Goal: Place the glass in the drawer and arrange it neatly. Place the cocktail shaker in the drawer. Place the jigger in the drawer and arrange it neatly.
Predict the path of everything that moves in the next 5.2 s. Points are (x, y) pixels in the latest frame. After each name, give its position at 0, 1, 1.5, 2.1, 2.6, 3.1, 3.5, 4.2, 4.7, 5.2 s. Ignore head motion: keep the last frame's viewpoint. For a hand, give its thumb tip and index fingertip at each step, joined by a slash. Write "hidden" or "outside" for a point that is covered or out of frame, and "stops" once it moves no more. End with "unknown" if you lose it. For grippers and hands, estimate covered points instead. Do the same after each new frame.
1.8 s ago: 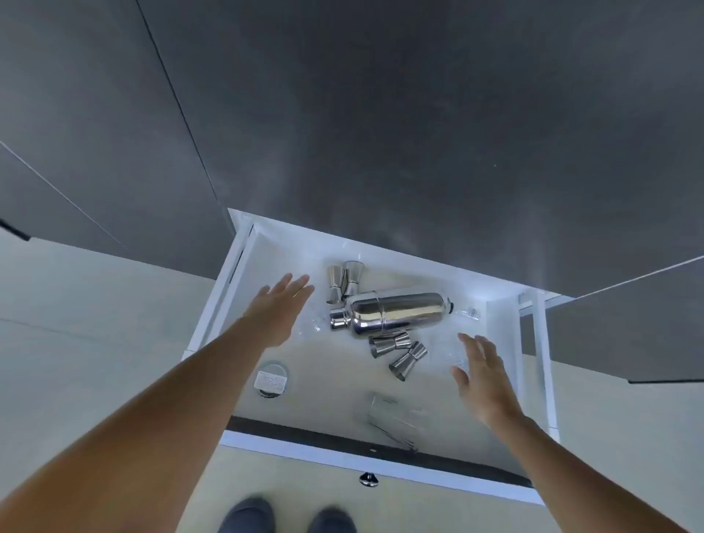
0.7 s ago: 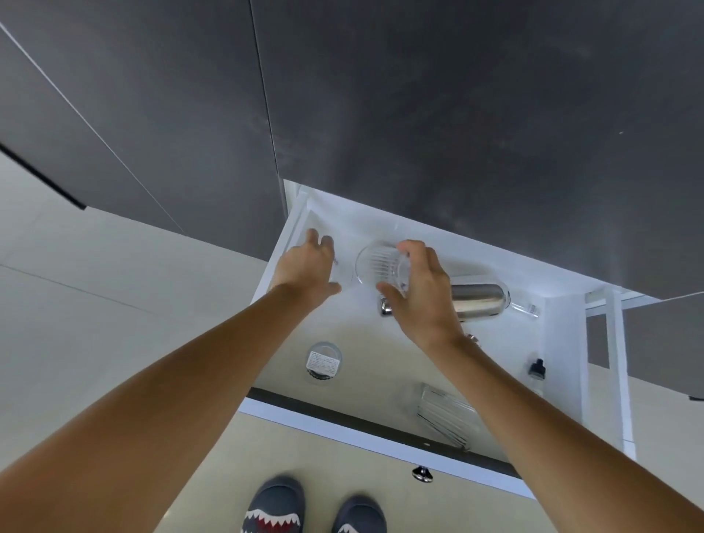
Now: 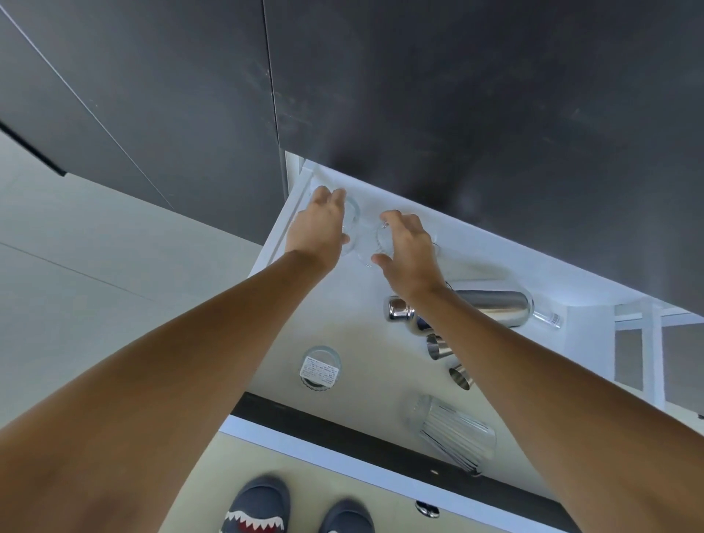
clear glass with white label: (320, 367) (324, 364) (318, 286) (333, 255) stops
clear ribbed glass: (453, 430) (433, 414) (367, 285) (368, 276) stops
steel cocktail shaker: (471, 308) (471, 308) (471, 308) (471, 308) (458, 304) (471, 318) (419, 364) (339, 389) (353, 333) (353, 333)
steel jigger: (411, 260) (411, 260) (411, 260) (411, 260) (411, 260) (411, 260) (411, 260) (411, 260) (419, 259) (421, 275)
steel jigger: (430, 261) (430, 261) (430, 261) (430, 261) (430, 261) (430, 261) (430, 261) (430, 261) (438, 263) (466, 283)
left hand: (344, 232)/(341, 191) (324, 397)/(340, 341) (314, 307)/(319, 265) (327, 273)/(330, 228) (401, 315)/(410, 252) (430, 343)/(441, 286) (369, 393)/(396, 322) (279, 408)/(299, 361) (407, 297)/(426, 276) (408, 287)/(423, 277)
right hand: (373, 253)/(382, 216) (424, 447)/(439, 411) (337, 303)/(371, 277) (352, 295)/(374, 262) (436, 315)/(439, 269) (485, 347)/(479, 289) (443, 406)/(441, 336) (349, 434)/(374, 389) (447, 301)/(432, 265) (477, 301)/(455, 276)

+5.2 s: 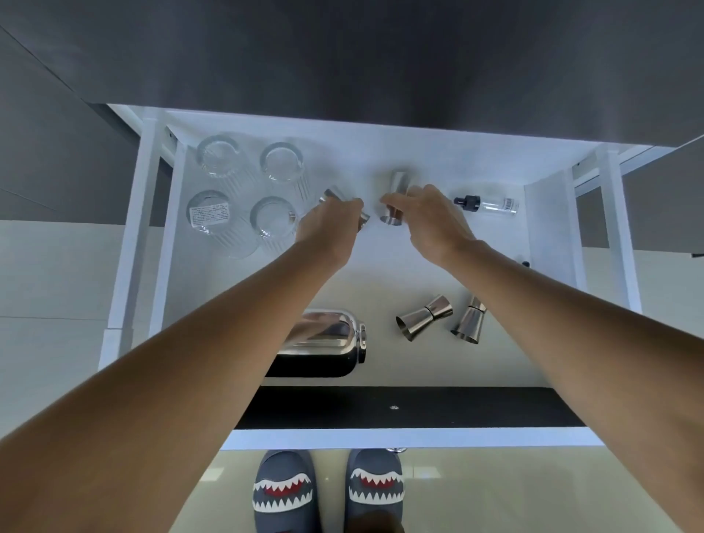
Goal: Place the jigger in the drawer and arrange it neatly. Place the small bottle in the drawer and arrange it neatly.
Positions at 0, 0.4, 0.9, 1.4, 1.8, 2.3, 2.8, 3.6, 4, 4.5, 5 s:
steel jigger: (344, 206) (334, 191) (348, 185) (349, 176) stops
steel jigger: (396, 198) (406, 222) (399, 186) (398, 177) stops
steel jigger: (425, 316) (425, 316) (425, 316) (401, 232) (391, 241) (351, 216) (348, 217) (339, 214) stops
steel jigger: (471, 320) (471, 320) (471, 320) (471, 320) (426, 280) (412, 230) (402, 224) (412, 233) stops
small dropper bottle with black cap: (487, 204) (487, 204) (487, 204) (487, 204) (487, 204) (487, 204) (487, 204) (487, 204) (509, 230) (473, 202) (449, 201)
small dropper bottle with black cap: (525, 265) (525, 265) (525, 265) (525, 265) (525, 265) (525, 265) (525, 265) (531, 298) (537, 300) (526, 234) (488, 206)
left hand: (334, 223)/(350, 207) (328, 230)/(342, 212) (352, 194)/(347, 181) (377, 219)/(371, 190) (369, 250)/(370, 241) (356, 231)/(346, 223) (355, 229)/(343, 221) (454, 232)/(485, 197) (481, 230)/(483, 222) (474, 202)/(466, 189) (446, 201)/(433, 188)
right hand: (416, 213)/(386, 194) (424, 221)/(406, 213) (395, 198)/(402, 194) (449, 242)/(426, 232) (418, 281)/(413, 261) (392, 236)/(399, 223) (388, 230)/(395, 216) (526, 289)/(537, 266) (519, 291)/(526, 294) (502, 237)/(512, 227) (479, 213)/(484, 202)

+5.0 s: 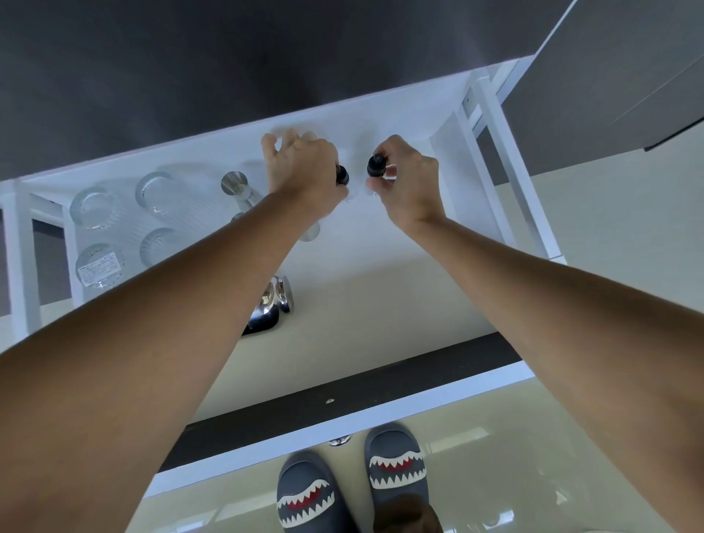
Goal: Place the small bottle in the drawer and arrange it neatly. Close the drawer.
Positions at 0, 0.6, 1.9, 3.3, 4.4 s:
white drawer with dark front: (295, 288) (295, 288) (306, 246) (277, 173) (275, 164)
left hand: (342, 180)/(328, 171) (335, 225)/(315, 191) (190, 356)/(117, 316) (155, 151)/(55, 174) (140, 174)/(53, 168)
right hand: (380, 181)/(379, 169) (396, 226)/(404, 197) (355, 314)/(410, 237) (301, 125)/(401, 89) (325, 123)/(407, 87)

